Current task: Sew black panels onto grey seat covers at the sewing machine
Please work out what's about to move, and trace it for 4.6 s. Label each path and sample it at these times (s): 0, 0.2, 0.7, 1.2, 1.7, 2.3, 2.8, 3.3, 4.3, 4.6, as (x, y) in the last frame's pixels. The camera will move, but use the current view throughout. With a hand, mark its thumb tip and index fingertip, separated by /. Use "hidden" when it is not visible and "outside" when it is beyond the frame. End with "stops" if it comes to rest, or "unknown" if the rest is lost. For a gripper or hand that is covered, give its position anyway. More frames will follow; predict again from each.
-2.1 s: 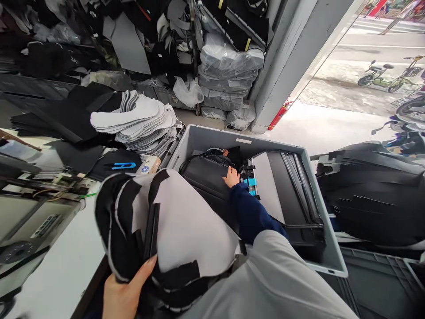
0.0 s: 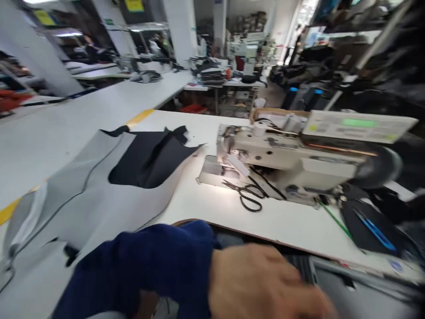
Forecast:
grey and black panel with white tab: hidden hidden hidden (129, 179) (157, 189) (146, 195) (155, 201) (163, 206) (171, 206) (175, 205)
large grey and black seat cover: (100, 191) (100, 191) (93, 184) (76, 210) (79, 185) (79, 185) (96, 206) (106, 195) (126, 175) (127, 174)
black scissors: (246, 193) (246, 193) (246, 193) (246, 193) (241, 191) (256, 190) (262, 195) stops
left hand: outside/(313, 318) outside (164, 196)/(167, 184) (156, 262)/(174, 228) (165, 147)/(162, 146) (149, 144)/(143, 151) unknown

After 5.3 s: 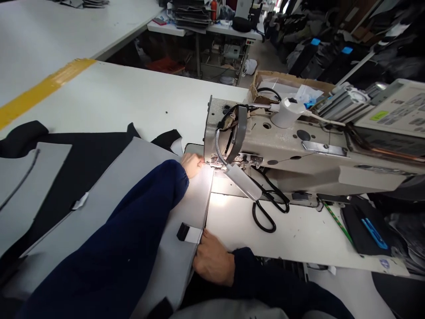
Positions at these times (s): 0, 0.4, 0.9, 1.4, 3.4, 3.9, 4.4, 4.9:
grey and black panel with white tab: (129, 182) (118, 195) (143, 254) (142, 185) (154, 163) (154, 153) (153, 151) (160, 162)
large grey and black seat cover: (40, 195) (33, 200) (22, 225) (26, 224) (70, 186) (68, 188) (68, 176) (65, 202)
left hand: (201, 163)/(202, 164) (200, 163)/(202, 164) (193, 204)/(199, 185) (188, 199)/(196, 187) (203, 179)/(204, 179) (203, 166)/(207, 167) (195, 194)/(211, 178) (196, 204)/(209, 197)

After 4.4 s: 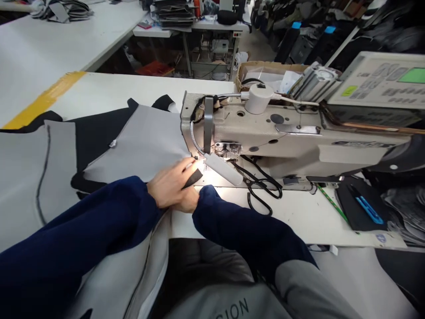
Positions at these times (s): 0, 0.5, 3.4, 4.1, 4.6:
grey and black panel with white tab: (143, 151) (152, 161) (177, 152) (164, 125) (161, 130)
large grey and black seat cover: (66, 182) (66, 206) (103, 180) (97, 152) (92, 161)
left hand: (187, 187)/(201, 171) (191, 198)/(204, 190) (174, 226)/(180, 218) (172, 164)/(177, 159) (183, 179)/(198, 169)
right hand: (168, 203)/(169, 199) (197, 210)/(195, 203) (153, 311)/(148, 311) (199, 206)/(197, 199) (199, 205)/(197, 188)

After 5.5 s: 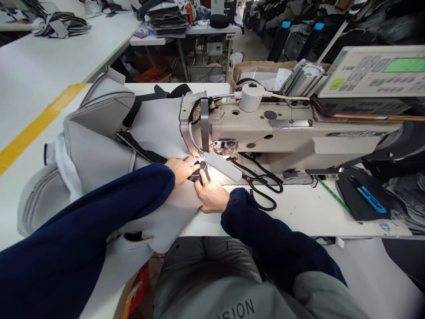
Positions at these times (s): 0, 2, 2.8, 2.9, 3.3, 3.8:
grey and black panel with white tab: (159, 131) (153, 135) (151, 139) (151, 138) (152, 135) (151, 139)
large grey and black seat cover: (96, 159) (83, 162) (90, 167) (90, 166) (89, 158) (91, 166)
left hand: (190, 171)/(198, 168) (194, 189)/(198, 183) (202, 176)/(201, 176) (201, 177)/(201, 174) (200, 178)/(197, 178) (201, 175)/(204, 174)
right hand: (201, 203)/(200, 186) (195, 195)/(191, 188) (198, 188)/(196, 186) (196, 191)/(195, 185) (198, 198)/(194, 188) (197, 190)/(194, 181)

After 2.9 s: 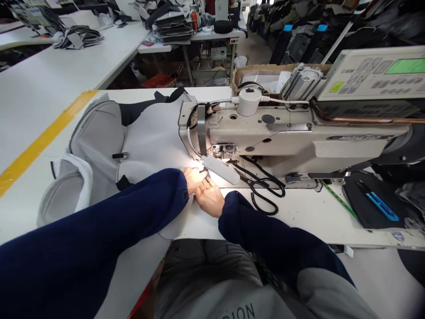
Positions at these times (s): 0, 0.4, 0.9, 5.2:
grey and black panel with white tab: (154, 142) (155, 138) (154, 142) (170, 60)
large grey and black seat cover: (96, 168) (96, 161) (98, 168) (95, 133)
left hand: (202, 180)/(202, 177) (201, 180)/(198, 181) (202, 178)/(205, 177) (184, 185)/(185, 178)
right hand: (196, 193)/(196, 187) (198, 200)/(195, 190) (198, 193)/(195, 184) (121, 266)/(115, 273)

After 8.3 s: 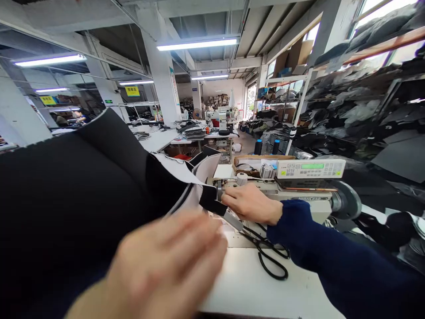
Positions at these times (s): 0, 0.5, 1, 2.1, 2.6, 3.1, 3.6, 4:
grey and black panel with white tab: (206, 168) (197, 190) (205, 171) (189, 167) (187, 169) (186, 169) (188, 165) (191, 164)
large grey and black seat cover: (113, 191) (130, 214) (148, 203) (128, 215) (128, 220) (132, 222) (133, 220) (131, 219)
left hand: (201, 272)/(227, 252) (176, 144)/(168, 148) (220, 307)/(229, 297) (209, 247)/(212, 240) (210, 237)/(208, 227) (209, 230)/(211, 225) (208, 233)/(210, 231) (207, 239)/(211, 236)
right hand: (229, 202)/(227, 204) (246, 202)/(243, 205) (253, 127)/(266, 130) (163, 278)/(158, 284) outside/(186, 302) (196, 267)/(196, 266) (205, 278)/(202, 265) (204, 275)/(201, 264)

